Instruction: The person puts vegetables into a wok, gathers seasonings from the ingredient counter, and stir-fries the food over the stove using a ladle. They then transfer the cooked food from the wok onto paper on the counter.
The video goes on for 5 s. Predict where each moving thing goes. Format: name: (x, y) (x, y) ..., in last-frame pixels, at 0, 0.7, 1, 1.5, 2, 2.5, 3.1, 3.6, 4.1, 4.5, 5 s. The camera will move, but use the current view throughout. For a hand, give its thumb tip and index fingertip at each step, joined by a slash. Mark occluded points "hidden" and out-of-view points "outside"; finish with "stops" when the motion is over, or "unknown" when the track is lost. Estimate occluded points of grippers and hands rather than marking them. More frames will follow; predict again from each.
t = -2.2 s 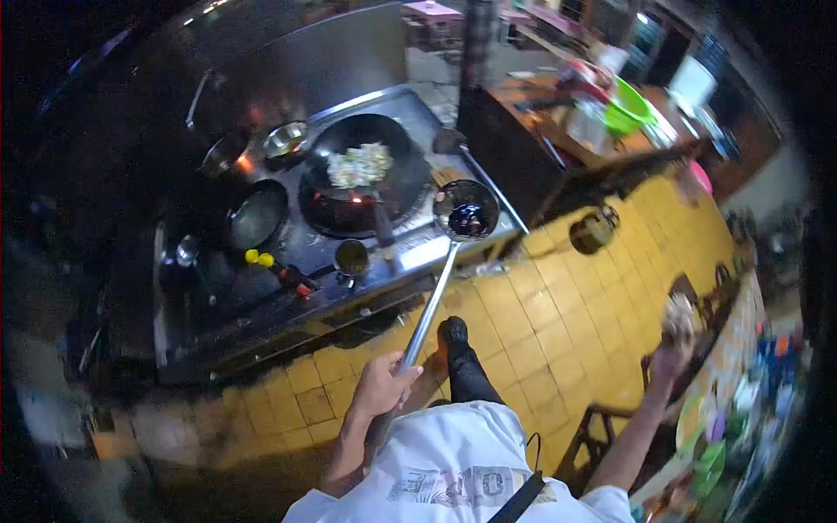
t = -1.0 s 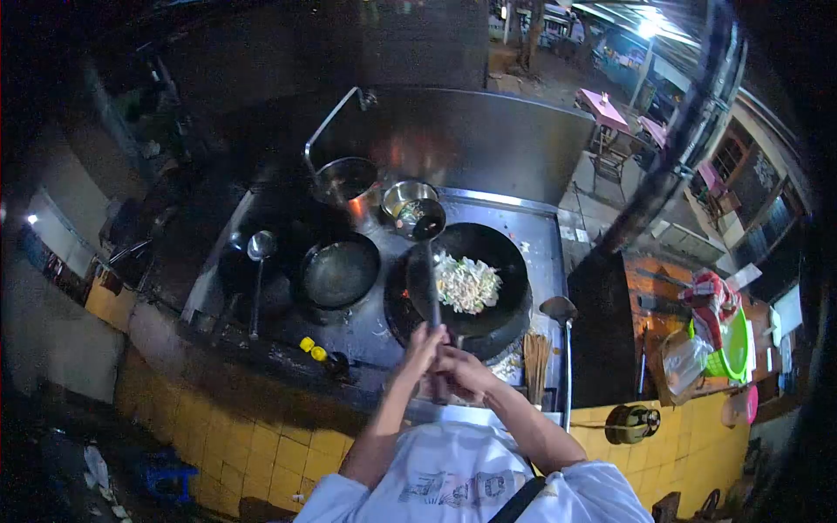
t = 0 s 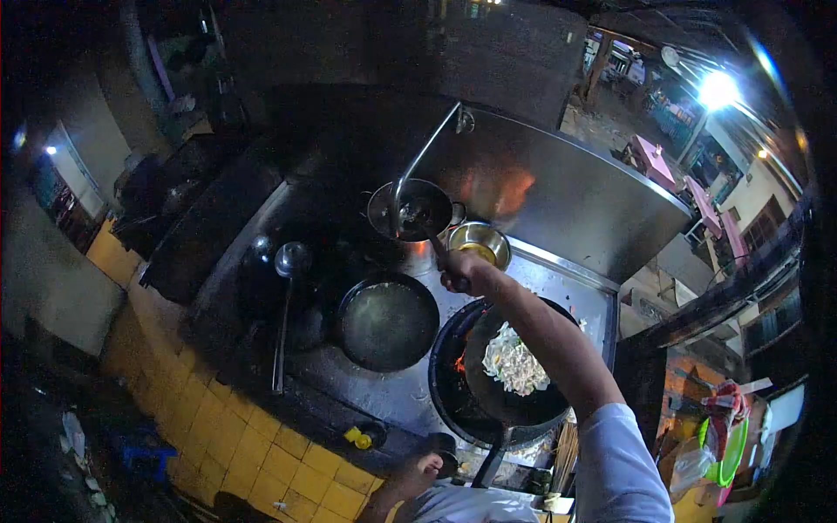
long metal ladle with dark grip: (429, 235) (447, 236) (521, 305) (562, 417) (553, 420) (550, 429) (562, 486) (555, 486) (571, 464) (548, 429) (556, 442)
black wok with handle: (522, 360) (522, 360) (522, 360) (522, 360) (522, 360) (522, 360) (539, 407) (533, 410) (541, 426) (538, 381) (530, 376)
stir-fry vegetable mix: (515, 360) (515, 360) (515, 360) (515, 360) (519, 366) (529, 369) (542, 443) (551, 446) (579, 458) (558, 423) (576, 474)
left hand: (439, 471)/(439, 465) (446, 465)/(445, 459) (456, 479)/(453, 474) (455, 510)/(453, 500) (453, 519)/(450, 509) (475, 496)/(468, 482) (543, 505)/(539, 511) (519, 512)/(516, 518) outside (508, 480)/(503, 480) (490, 473)/(484, 465)
right hand: (438, 273)/(438, 270) (479, 282)/(484, 289) (572, 385)/(555, 375) (566, 480)/(564, 481) (538, 487)/(544, 475) (557, 489)/(562, 469) outside/(592, 521) outside/(579, 520) outside/(595, 505) (546, 496)/(557, 470) (557, 504)/(567, 483)

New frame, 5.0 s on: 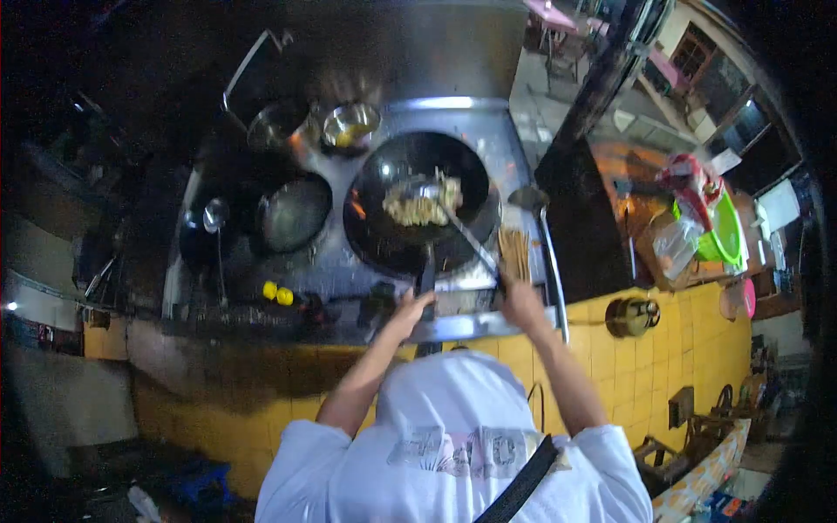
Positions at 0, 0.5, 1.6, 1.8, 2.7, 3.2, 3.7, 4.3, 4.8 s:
long metal ladle with dark grip: (459, 226) (453, 227) (453, 238) (453, 238) (451, 236) (450, 235) (463, 227) (456, 251) (472, 208)
black wok with handle: (421, 190) (423, 188) (344, 234) (344, 234) (344, 234) (344, 234) (419, 186) (416, 204) (419, 212)
stir-fry vegetable mix: (421, 200) (406, 200) (342, 247) (342, 247) (342, 247) (342, 247) (344, 184) (384, 198) (366, 155)
left hand: (429, 295)/(423, 293) (431, 296)/(424, 289) (53, 420)/(38, 261) (53, 419)/(40, 249) (120, 451)/(193, 253) (206, 469)/(336, 349) (437, 292)/(433, 300) (453, 304)/(452, 310) (458, 329)/(456, 335)
right hand: (505, 297)/(503, 269) (496, 281)/(493, 267) (504, 292)/(498, 276) (503, 293)/(499, 279) (500, 294)/(498, 275) (501, 295)/(499, 273) (515, 270)/(512, 263) (529, 309)/(528, 292) (541, 271)/(539, 259)

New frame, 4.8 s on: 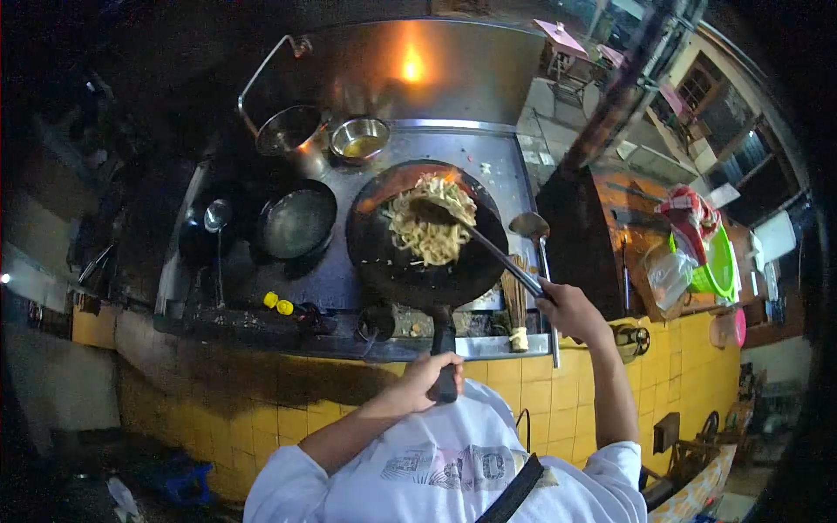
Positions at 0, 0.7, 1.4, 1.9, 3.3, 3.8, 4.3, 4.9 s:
long metal ladle with dark grip: (479, 237) (451, 248) (464, 260) (453, 242) (456, 269) (475, 230) (471, 231) (439, 255)
black wok with handle: (426, 237) (417, 226) (426, 232) (427, 205) (428, 232) (433, 216) (426, 205) (427, 203)
stir-fry vegetable mix: (430, 221) (409, 226) (434, 229) (422, 212) (429, 231) (429, 220) (419, 213) (419, 213)
left hand: (456, 352)/(454, 358) (460, 299)/(461, 309) (449, 331)/(446, 337) (440, 306)/(438, 313) (469, 338)/(468, 348) (439, 325)/(437, 329) (435, 307)/(433, 310) (449, 409)/(450, 400)
right hand: (540, 302)/(539, 290) (519, 294)/(518, 287) (530, 325)/(519, 298) (500, 311)/(496, 282) (533, 335)/(523, 311) (531, 326)/(530, 292) (481, 299)/(488, 285) outside

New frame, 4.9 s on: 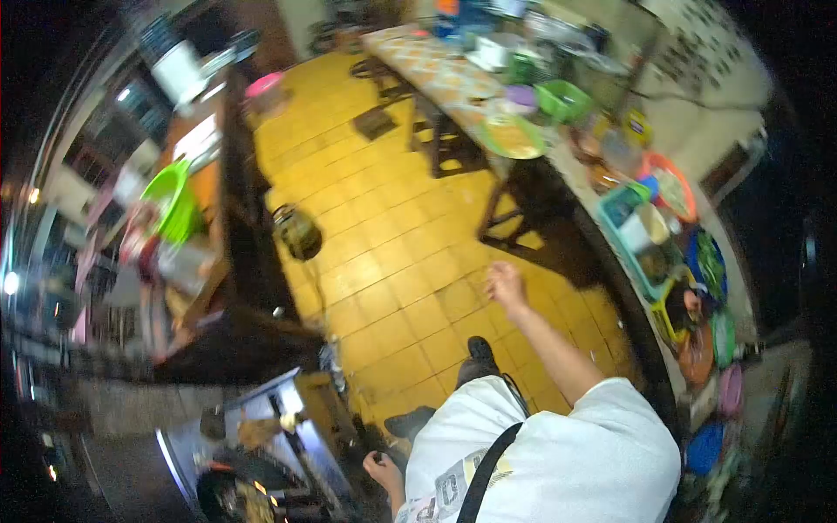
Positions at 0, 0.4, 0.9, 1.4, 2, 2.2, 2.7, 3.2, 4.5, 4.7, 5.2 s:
dark sauce bottle with orange cap: (685, 306) (685, 306) (682, 302) (629, 229) (240, 519) (224, 522) (215, 501) (494, 304) hidden hidden hidden
left hand: (381, 454)/(374, 454) (423, 362)/(418, 361) (446, 329)/(437, 328) (399, 453)/(398, 454) (483, 513)/(483, 509) (505, 488)/(507, 485) (459, 486)/(461, 485) (411, 468)/(408, 467) unknown
right hand: (491, 277)/(490, 270) (660, 286)/(671, 290) (675, 288)/(689, 310) (611, 235)/(636, 218) (251, 515)/(233, 516) (237, 520)/(229, 519) (227, 505)/(194, 495) (483, 317)/(505, 278) (612, 259)/(630, 246) (443, 311)/(439, 285) (305, 511)/(303, 503)

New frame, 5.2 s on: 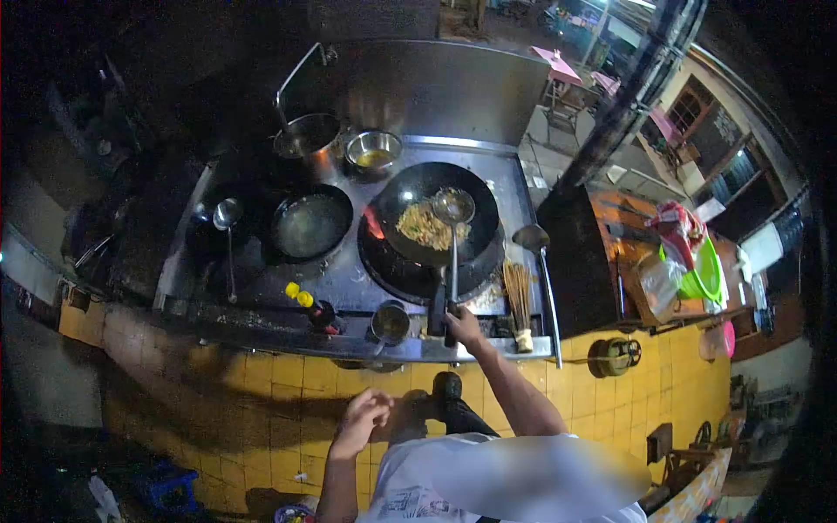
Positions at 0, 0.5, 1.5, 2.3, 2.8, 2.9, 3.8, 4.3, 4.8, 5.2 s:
long metal ladle with dark grip: (454, 251) (467, 236) (483, 263) (496, 234) (488, 232) (498, 226) (480, 246) (491, 276) (494, 281) (487, 278)
black wok with handle: (438, 216) (438, 216) (440, 240) (439, 237) (436, 217) (436, 216) (437, 216) (441, 243) (441, 240) (442, 236)
stir-fry vegetable mix: (430, 224) (432, 224) (449, 223) (451, 210) (436, 218) (436, 218) (447, 218) (461, 261) (458, 251) (457, 247)
left hand: (385, 406)/(388, 399) (426, 331)/(413, 321) (502, 326)/(504, 337) (478, 331)/(480, 340) (455, 299)/(453, 303) (456, 298)/(453, 302) (457, 298)/(456, 305) (506, 312)/(506, 323) (484, 308)/(483, 320) (485, 317)/(486, 331)
right hand: (446, 314)/(450, 312) (508, 298)/(509, 282) (571, 309)/(554, 295) (574, 303)/(564, 271) (531, 289)/(530, 272) (519, 299)/(523, 285) (520, 287)/(518, 281) (571, 322)/(563, 309) (566, 330)/(559, 318) (557, 330)/(550, 311)

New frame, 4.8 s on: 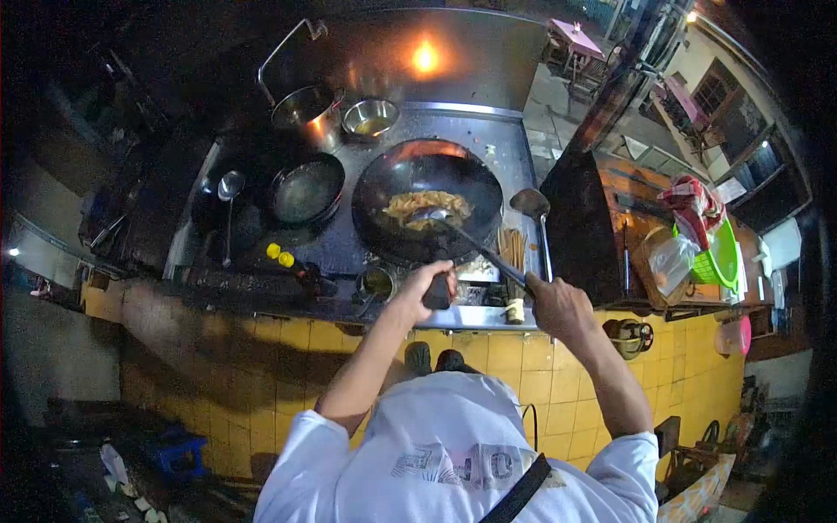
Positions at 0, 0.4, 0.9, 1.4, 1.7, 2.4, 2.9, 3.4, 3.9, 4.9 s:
long metal ladle with dark grip: (473, 243) (467, 240) (471, 221) (460, 213) (480, 202) (462, 223) (464, 230) (470, 234) (455, 189) (442, 216)
black wok with handle: (428, 203) (428, 198) (434, 205) (431, 179) (427, 175) (417, 188) (427, 190) (431, 190) (428, 175) (421, 179)
stir-fry vegetable mix: (426, 209) (427, 205) (428, 194) (423, 193) (423, 184) (411, 196) (422, 193) (428, 198) (421, 183) (417, 180)
left hand: (452, 269)/(451, 282) (454, 279)/(454, 294) (463, 302)/(462, 313) (444, 264)/(443, 270) (437, 270)/(436, 277) (463, 263)/(462, 272) (464, 287)/(465, 300) (445, 273)/(448, 283) (439, 272)/(437, 273) (453, 258)/(452, 266)
right hand: (543, 298)/(535, 284) (533, 298)/(527, 276) (541, 288)/(535, 263) (500, 275)/(498, 246) (486, 276)/(496, 261) (531, 276)/(527, 259) (537, 293)/(530, 277) (534, 288)/(527, 275) (505, 274)/(499, 242) (505, 274)/(500, 260)

